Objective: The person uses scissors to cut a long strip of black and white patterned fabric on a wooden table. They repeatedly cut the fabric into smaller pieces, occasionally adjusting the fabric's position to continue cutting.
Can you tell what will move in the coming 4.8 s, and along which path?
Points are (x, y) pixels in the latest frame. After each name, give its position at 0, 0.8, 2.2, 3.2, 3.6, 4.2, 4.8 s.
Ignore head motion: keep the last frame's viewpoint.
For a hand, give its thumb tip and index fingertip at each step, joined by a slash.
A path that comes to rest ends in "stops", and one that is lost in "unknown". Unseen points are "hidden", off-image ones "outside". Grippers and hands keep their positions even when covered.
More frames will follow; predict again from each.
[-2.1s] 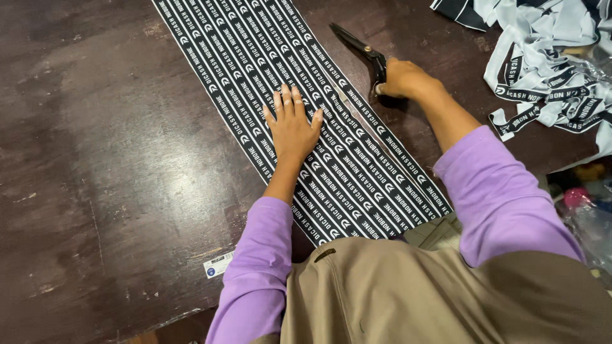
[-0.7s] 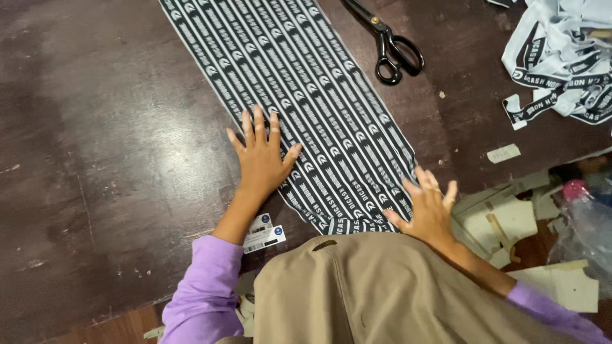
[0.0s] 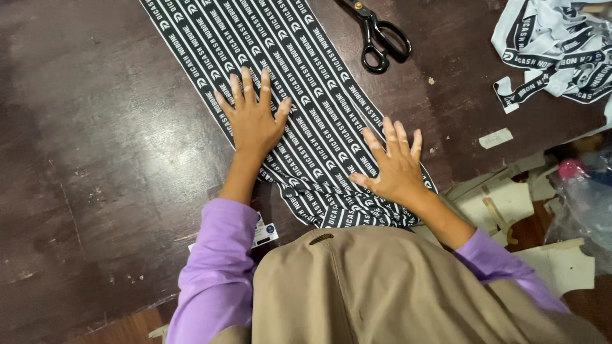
black tailor's scissors: (367, 17) (373, 19) (398, 140) (389, 138) (387, 137) (384, 134) (381, 132)
left hand: (288, 97)/(264, 68) (337, 128)/(313, 92) (352, 133)/(323, 96) unknown
right hand: (350, 176)/(366, 127) (378, 50)/(385, 30) (406, 157)/(415, 174) (393, 157)/(401, 171) (391, 155)/(396, 168) (387, 151)/(393, 164) (384, 149)/(391, 161)

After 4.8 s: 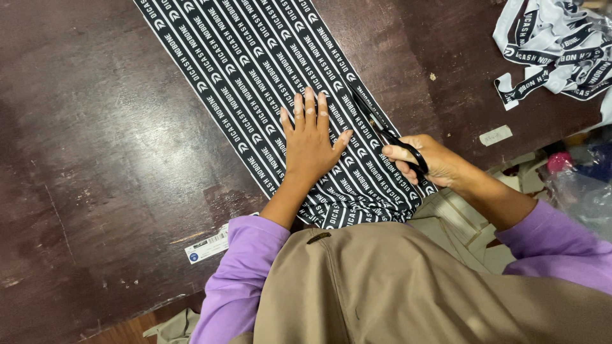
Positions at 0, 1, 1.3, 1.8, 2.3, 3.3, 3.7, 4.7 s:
black tailor's scissors: (383, 131) (377, 124) (375, 119) (373, 115) (370, 111) (365, 105) (362, 102) (358, 95)
right hand: (385, 148)/(391, 160) (378, 141)/(385, 154) (379, 134)/(383, 149) (376, 131)/(382, 145) (373, 127)/(380, 141) (368, 119)/(375, 135) (365, 115)/(371, 131) (359, 109)/(366, 125)

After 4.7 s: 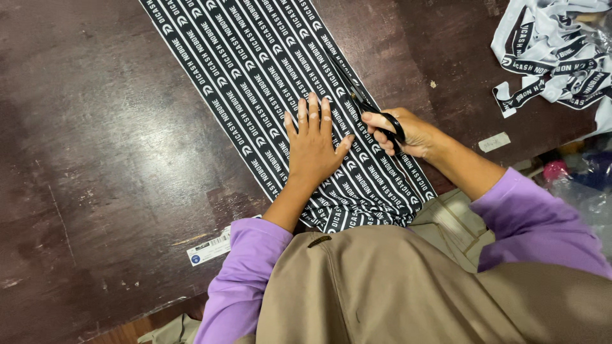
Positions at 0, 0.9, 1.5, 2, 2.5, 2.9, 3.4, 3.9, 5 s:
black tailor's scissors: (361, 101) (357, 95) (353, 90) (353, 87) (351, 86) (350, 86) (350, 83) (350, 80) (347, 79)
long black and white lettered fabric: (287, 113) (287, 112) (286, 111) (283, 106) (284, 108) (283, 108) (280, 99) (276, 86) (276, 86)
right hand: (362, 115)/(369, 131) (357, 109)/(365, 124) (353, 103)/(361, 118) (355, 99)/(361, 117) (351, 102)/(361, 116) (352, 95)/(361, 113) (348, 95)/(358, 112) (346, 91)/(355, 108) (343, 91)/(355, 105)

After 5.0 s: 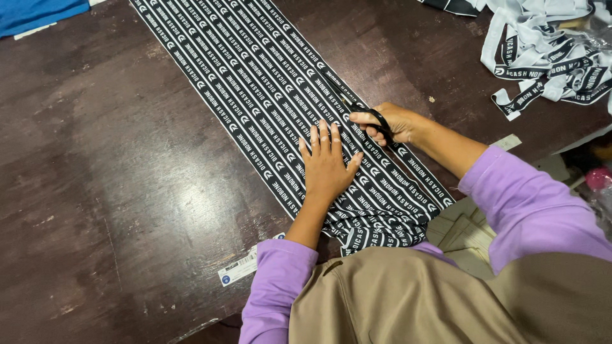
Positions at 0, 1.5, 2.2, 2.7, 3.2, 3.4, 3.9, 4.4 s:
black tailor's scissors: (351, 105) (348, 100) (346, 98) (344, 96) (343, 94) stops
right hand: (349, 115)/(361, 127) (346, 109)/(359, 122) (343, 105)/(356, 119) (343, 103)/(355, 117) (342, 103)/(353, 117) (340, 100)/(352, 115) stops

